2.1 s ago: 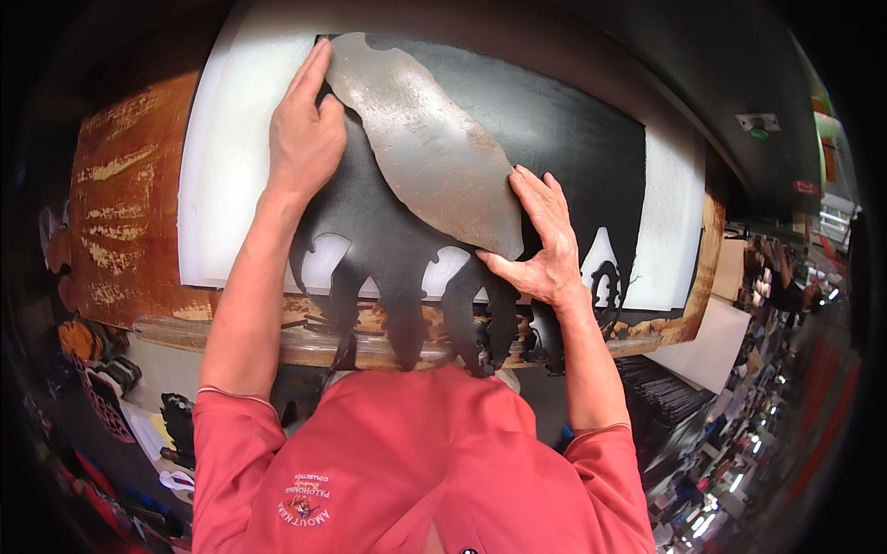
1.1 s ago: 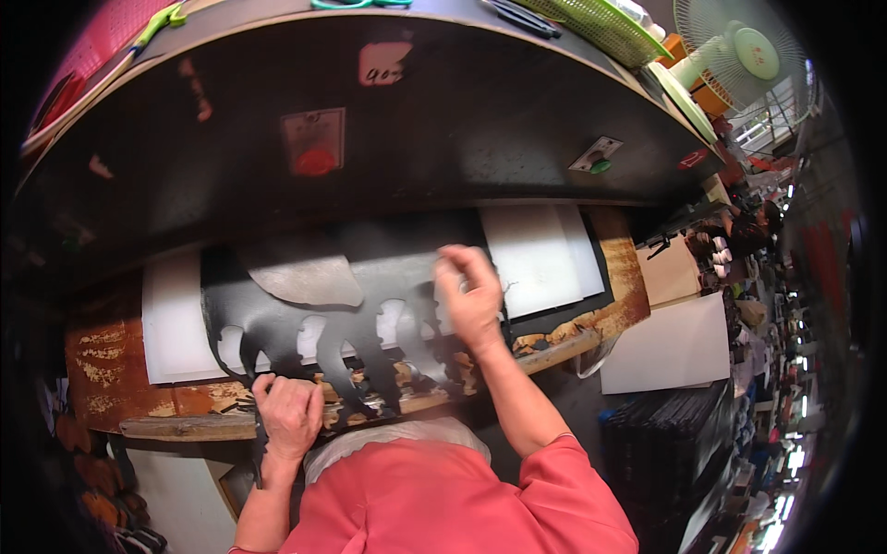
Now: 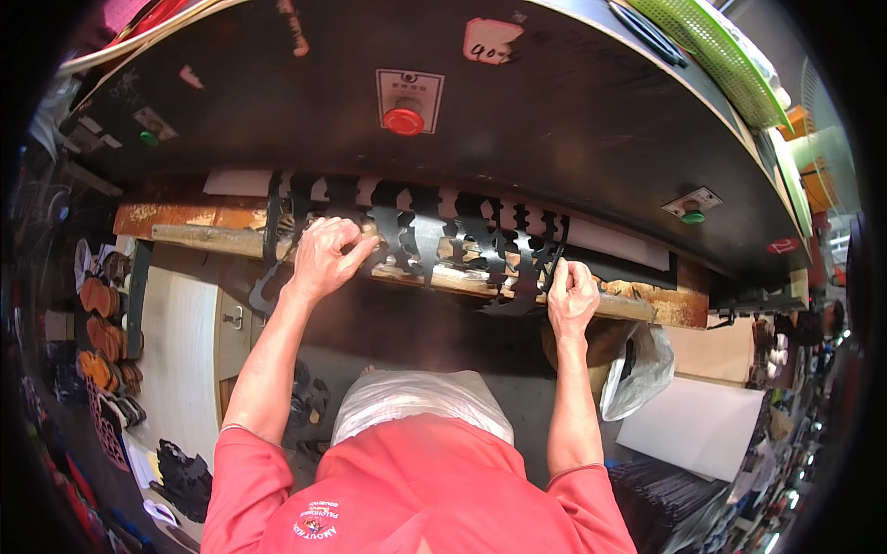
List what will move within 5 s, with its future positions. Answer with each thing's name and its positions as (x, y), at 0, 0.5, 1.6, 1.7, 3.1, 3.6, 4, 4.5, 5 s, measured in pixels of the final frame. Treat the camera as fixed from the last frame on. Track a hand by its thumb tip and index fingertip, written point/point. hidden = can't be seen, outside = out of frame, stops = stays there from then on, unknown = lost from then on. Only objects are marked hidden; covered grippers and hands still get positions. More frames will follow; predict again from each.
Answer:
sole-shaped metal cutting die: hidden hidden (412, 116) (408, 116) (517, 110) (470, 144) (476, 146) (491, 150) hidden
black rubber sheet with cutouts: (416, 224) (422, 225) (432, 237) (432, 237) (432, 237) (432, 237) (432, 237) (434, 218) (422, 211)
white cutting board: (437, 208) (430, 211) (425, 235) (425, 235) (425, 235) (425, 235) (425, 235) (443, 220) (440, 209)
worn brown sliding press table: (409, 249) (382, 240) (403, 164) (403, 164) (403, 164) (403, 164) (403, 164) (431, 217) (429, 251)
flat black notched rubber cutouts: hidden hidden (382, 109) (382, 112) (381, 177) (381, 177) (381, 177) (369, 154) hidden
left hand: (371, 241)/(350, 247) (375, 258)/(352, 264) (371, 158)/(357, 140) (379, 151)/(363, 138) (302, 128)/(303, 124) (396, 130)/(405, 107) (391, 125)/(404, 111) (409, 259)/(412, 256) (412, 262)/(409, 262)
right hand: (560, 262)/(561, 271) (591, 264)/(582, 275) (425, 150)/(433, 119) (425, 151)/(434, 120) (530, 165)/(547, 120) (515, 203)/(530, 151) (525, 204)/(544, 161) (545, 199)/(569, 178) (671, 196)/(664, 202)

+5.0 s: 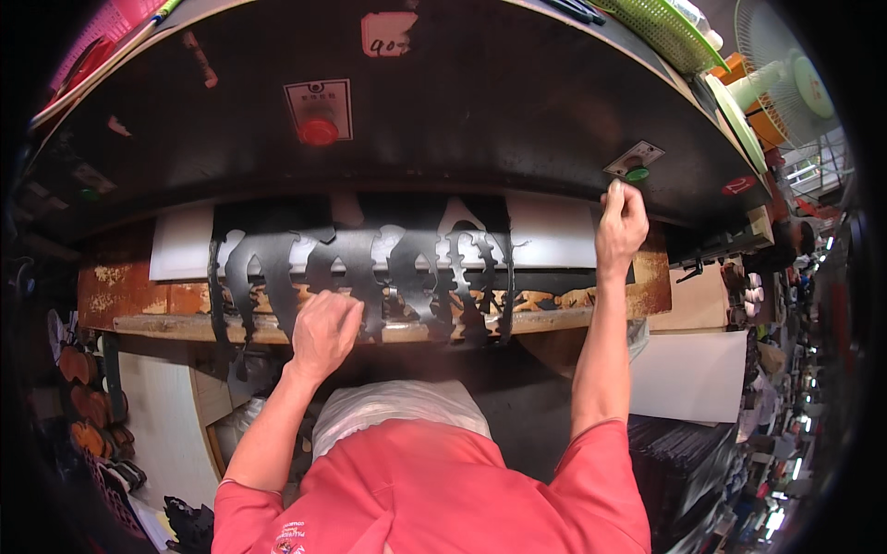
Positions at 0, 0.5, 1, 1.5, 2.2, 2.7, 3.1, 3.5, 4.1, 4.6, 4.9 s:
sole-shaped metal cutting die: hidden hidden hidden (399, 162) (393, 152) (589, 96) (492, 153) (518, 176) (538, 200) stops
white cutting board: (381, 229) (380, 237) (375, 228) (356, 220) stops
worn brown sliding press table: (374, 284) (368, 295) (354, 288) (332, 223) stops
tangled bunch of black notched rubber strips: hidden hidden hidden hidden (352, 163) (535, 113) (447, 168) (399, 201) (348, 192) (346, 176) (352, 173)
left hand: (357, 307)/(354, 309) (358, 303)/(351, 307) (366, 308)/(356, 315) (354, 269)/(340, 280) (330, 168)/(327, 150) (331, 166)/(326, 149) (470, 224)/(461, 217) (392, 232)/(416, 255) (347, 238)/(356, 233) (356, 206)/(346, 204) (333, 210)/(335, 207)
right hand: (613, 187)/(606, 192) (519, 261)/(524, 272) (528, 266)/(529, 278) (436, 201)/(449, 145) (432, 201)/(420, 142) (570, 132)/(589, 100) (512, 169)/(497, 158) (549, 176)/(527, 166) (451, 262)/(448, 210) (391, 203)/(386, 206) (435, 134)/(429, 133)

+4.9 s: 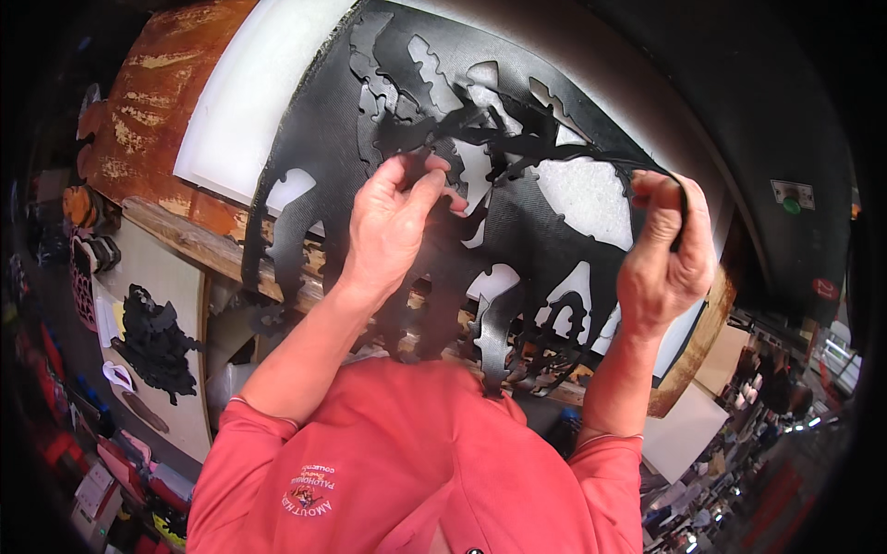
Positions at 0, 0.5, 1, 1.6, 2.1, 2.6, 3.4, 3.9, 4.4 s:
tangled bunch of black notched rubber strips: (499, 145) (467, 125) (484, 132) (498, 120) (498, 108) (446, 95) (441, 107) (579, 46) (559, 47)
left hand: (445, 175)/(450, 166) (434, 199)/(434, 188) (514, 119)/(464, 154) (473, 137)/(469, 103) (474, 139)/(476, 124) (420, 111)/(417, 103) (411, 139)/(412, 109) (373, 197)/(379, 175) (380, 170)/(380, 152)
right hand: (645, 183)/(637, 172) (572, 157)/(575, 148) (550, 148)/(547, 148) (586, 125)/(567, 134) (594, 111)/(582, 120) (474, 157)/(516, 143) (497, 147)/(500, 144) unknown

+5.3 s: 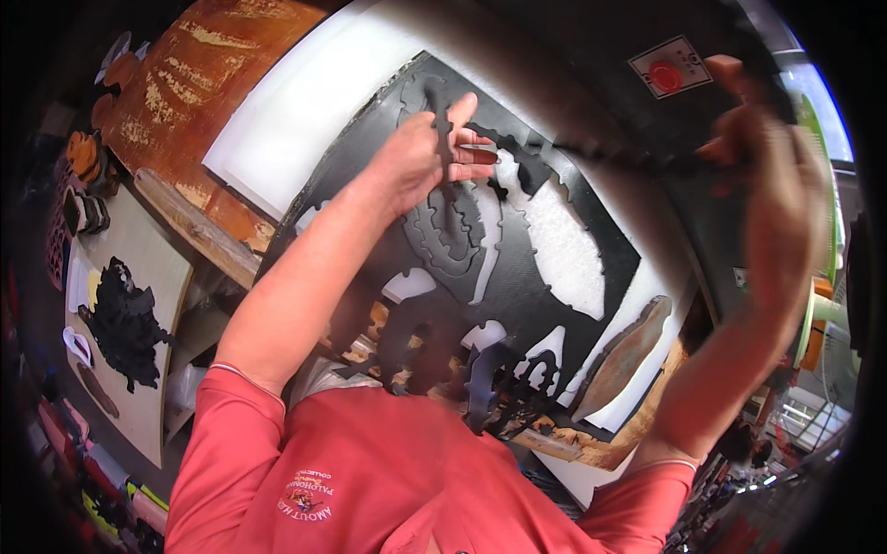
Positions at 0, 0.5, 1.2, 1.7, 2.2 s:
tangled bunch of black notched rubber strips: (561, 150) (584, 139) (578, 159) (447, 240) (444, 261)
left hand: (477, 95)/(478, 125) (404, 154)/(411, 160) (404, 346)/(394, 298) (409, 301)/(419, 285) (403, 297)/(430, 280)
right hand: (747, 89)/(729, 124) (638, 140)/(648, 121) (625, 193)/(625, 163) (465, 270)/(462, 237) (451, 290)/(462, 265)

